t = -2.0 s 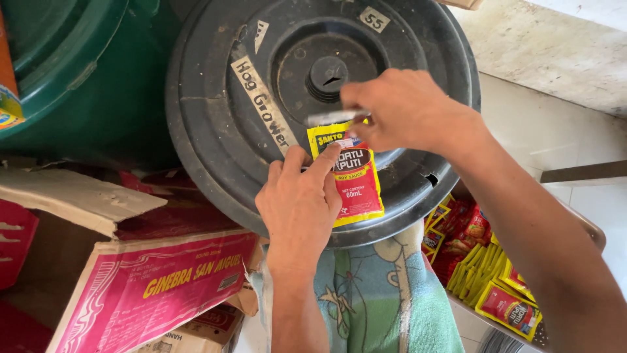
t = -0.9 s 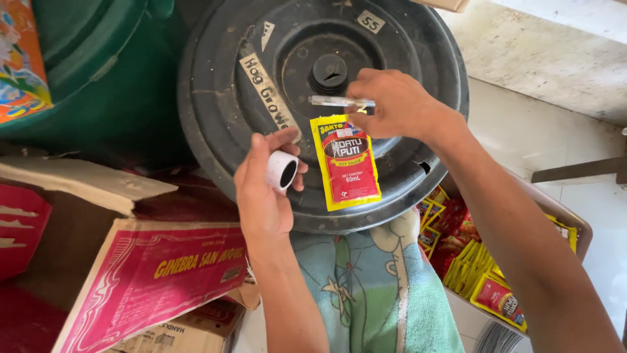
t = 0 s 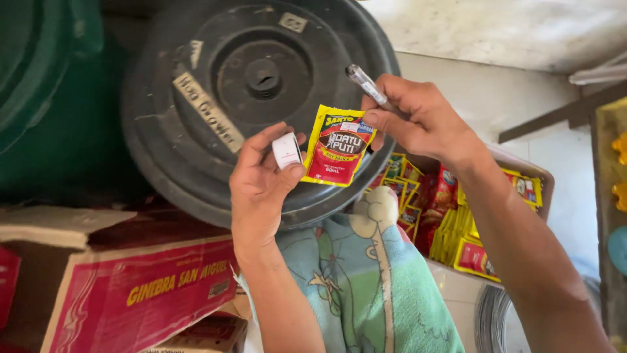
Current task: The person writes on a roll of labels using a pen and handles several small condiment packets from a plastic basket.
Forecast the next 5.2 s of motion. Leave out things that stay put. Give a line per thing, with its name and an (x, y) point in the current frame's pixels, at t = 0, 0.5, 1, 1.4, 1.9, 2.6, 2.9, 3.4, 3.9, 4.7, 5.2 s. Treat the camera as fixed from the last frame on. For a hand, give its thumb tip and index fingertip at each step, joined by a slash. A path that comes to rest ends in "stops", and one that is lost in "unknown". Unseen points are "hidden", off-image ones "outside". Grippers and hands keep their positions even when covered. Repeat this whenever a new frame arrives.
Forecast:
clear ballpoint pen: (372, 90) (485, 139) (559, 191) (560, 186) (546, 181) (535, 176) (489, 180) (388, 204) (384, 208) (379, 214) (393, 208)
roll of white price labels: (287, 151) (339, 152) (361, 147) (362, 145) (361, 141) (365, 135) (360, 135) (384, 140) stops
red and yellow soy sauce packet: (339, 146) (468, 158) (529, 197) (527, 198) (509, 189) (515, 186) (515, 178) stops
small red and yellow sachet: hidden hidden (396, 193) (396, 193) (396, 193) (396, 193) (396, 193) (396, 193) (396, 193) (396, 193) (386, 207)
left hand: (305, 169)/(282, 126) (337, 172)/(318, 137) (355, 164)/(328, 133) (357, 159)/(331, 129) (354, 155)/(333, 127) (360, 149)/(336, 122) (349, 158)/(325, 128) (368, 165)/(355, 137) (444, 151)/(434, 142) (355, 217)/(351, 212) (345, 225)/(340, 223)
right hand: (367, 119)/(372, 120) (472, 154)/(473, 153) (541, 202)/(546, 201) (545, 201)/(547, 201) (531, 190)/(533, 191) (526, 191)/(540, 186) (481, 183)/(488, 191) (388, 217)/(390, 213) (382, 223)/(389, 219) (379, 231)/(379, 224) (384, 213)/(391, 211)

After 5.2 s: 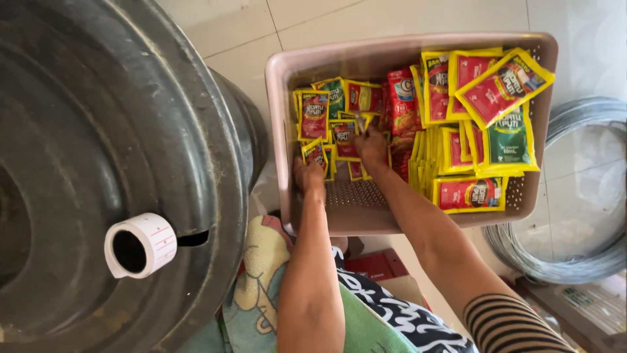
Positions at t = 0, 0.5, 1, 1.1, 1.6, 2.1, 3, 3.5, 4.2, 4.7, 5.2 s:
clear ballpoint pen: (362, 126) (346, 106) (378, 115) (379, 114) (383, 119) (318, 136) (345, 130) (370, 119) (368, 118) (343, 133) (363, 123)
small red and yellow sachet: (345, 138) (325, 126) (316, 124) (316, 124) (316, 124) hidden hidden hidden hidden hidden hidden
small red and yellow sachet: (362, 98) (362, 98) (363, 102) (364, 102) (362, 110) (305, 135) hidden hidden hidden hidden hidden
small green and yellow sachet: (331, 97) (331, 97) (331, 97) (331, 97) (331, 97) (331, 97) (316, 133) (300, 130) stops
small red and yellow sachet: hidden hidden hidden hidden hidden (355, 118) (355, 118) (355, 118) (356, 123) (319, 143) (311, 151)
left hand: (311, 162)/(306, 158) (317, 162)/(307, 160) (327, 163)/(310, 159) (327, 161)/(310, 156) (308, 148)/(308, 150) (319, 146)/(318, 144) (304, 148)/(321, 154) (326, 146)/(328, 142) (316, 145)/(318, 144) (308, 144)/(316, 148) (321, 148)/(328, 151)
right hand: (351, 136)/(361, 129) (335, 121)/(337, 109) (362, 107)/(357, 117) (363, 106)/(360, 116) (364, 115)/(357, 109) (323, 138)/(319, 145) (332, 147)/(337, 149) (358, 134)/(366, 137) (362, 130)/(367, 127) (333, 150)/(333, 143) (352, 133)/(356, 132)

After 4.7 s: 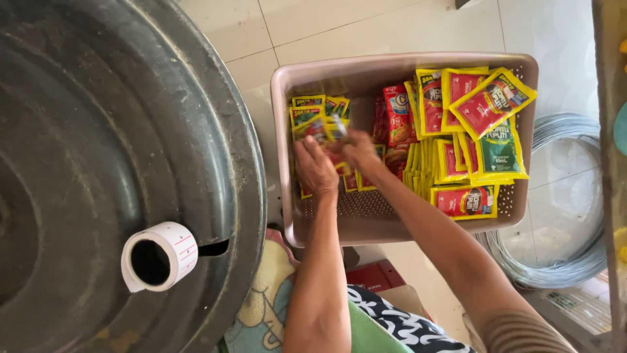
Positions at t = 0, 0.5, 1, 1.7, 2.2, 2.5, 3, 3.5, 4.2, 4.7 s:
clear ballpoint pen: (340, 127) (358, 119) (364, 113) (342, 141) (347, 143) (348, 142) (349, 146) (351, 164) (328, 138) (329, 139)
small red and yellow sachet: (318, 137) (311, 145) (312, 149) (311, 136) (310, 126) (310, 126) (310, 126) (310, 126) hidden hidden
small green and yellow sachet: (336, 108) (336, 108) (345, 124) (326, 146) (324, 171) (327, 170) (330, 172) (329, 174) hidden hidden
small red and yellow sachet: (368, 173) (368, 173) (368, 173) (368, 173) (366, 169) (367, 168) (369, 169) (361, 193) (331, 189) (331, 190)
left hand: (308, 137)/(315, 142) (320, 142)/(327, 145) (321, 144)/(324, 142) (302, 137)/(313, 137) (302, 148)/(317, 154) (306, 150)/(317, 157) (305, 149)/(317, 154) (305, 140)/(317, 137) (300, 124)/(315, 125) (314, 111)/(329, 115)
right hand: (331, 145)/(331, 138) (347, 129)/(352, 128) (355, 129)/(358, 126) (336, 159)/(333, 151) (351, 163)/(354, 146) (357, 160)/(357, 137) (359, 160)/(361, 157) (368, 177)/(362, 164) (325, 168)/(322, 154) (327, 161)/(322, 156)

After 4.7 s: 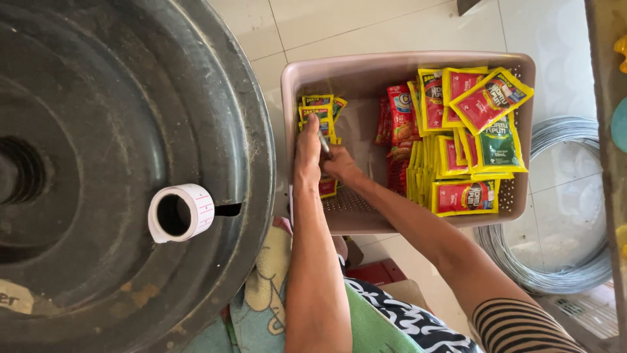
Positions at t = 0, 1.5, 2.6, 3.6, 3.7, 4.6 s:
clear ballpoint pen: (324, 143) (372, 156) (130, 253) outside outside outside
roll of white price labels: (181, 213) (181, 213) (131, 203) (12, 344) outside outside
left hand: (310, 115)/(324, 119) (362, 181)/(369, 143) (55, 344)/outside outside outside outside
right hand: (322, 164)/(318, 159) (358, 185)/(360, 180) (136, 263)/(62, 248) outside outside outside

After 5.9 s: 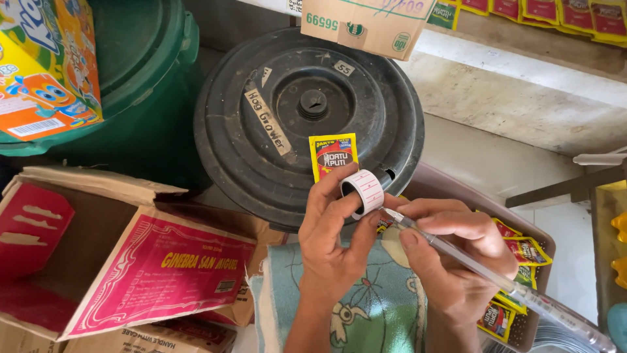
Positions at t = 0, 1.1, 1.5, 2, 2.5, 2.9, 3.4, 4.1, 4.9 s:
clear ballpoint pen: (490, 277) (472, 275) (470, 275) (471, 275) (488, 262) (541, 273) (454, 290) (415, 281) (422, 270)
left hand: (376, 213)/(366, 196) (374, 212)/(368, 193) (373, 212)/(367, 193) (372, 212)/(368, 191) (373, 213)/(368, 196) (379, 220)/(372, 198) (380, 217)/(377, 196) (366, 228)/(371, 192) (367, 225)/(370, 192)
right hand: (409, 232)/(425, 227) (395, 225)/(413, 223) (394, 227)/(410, 226) (394, 228)/(411, 227) (403, 227)/(422, 217) (480, 208)/(461, 201) (390, 215)/(395, 202) (375, 212)/(384, 198) (379, 210)/(382, 198)

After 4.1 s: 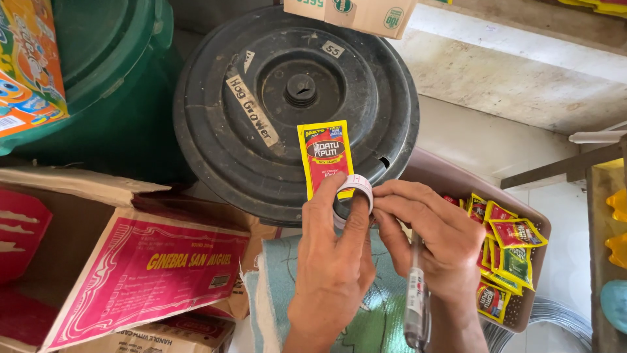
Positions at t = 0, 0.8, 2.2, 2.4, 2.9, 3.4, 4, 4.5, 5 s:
clear ballpoint pen: (416, 284) (423, 271) (418, 274) (418, 274) (434, 268) (435, 266) (450, 257) (476, 224) (369, 134)
roll of white price labels: (352, 199) (351, 197) (351, 198) (348, 196) (351, 196) (353, 193) (354, 192) (321, 177) (285, 169)
left hand: (362, 227)/(366, 189) (363, 223)/(365, 189) (361, 225)/(364, 193) (360, 224)/(362, 190) (363, 219)/(364, 190) (364, 219)/(366, 186) (365, 215)/(367, 186) (332, 194)/(330, 175) (286, 180)/(290, 164)
right hand: (371, 210)/(380, 196) (375, 208)/(378, 195) (379, 200)/(390, 196) (377, 204)/(378, 199) (377, 204)/(388, 195) (381, 199)/(384, 188) (382, 198)/(385, 191) (398, 185)/(397, 181) (360, 153)/(364, 153)

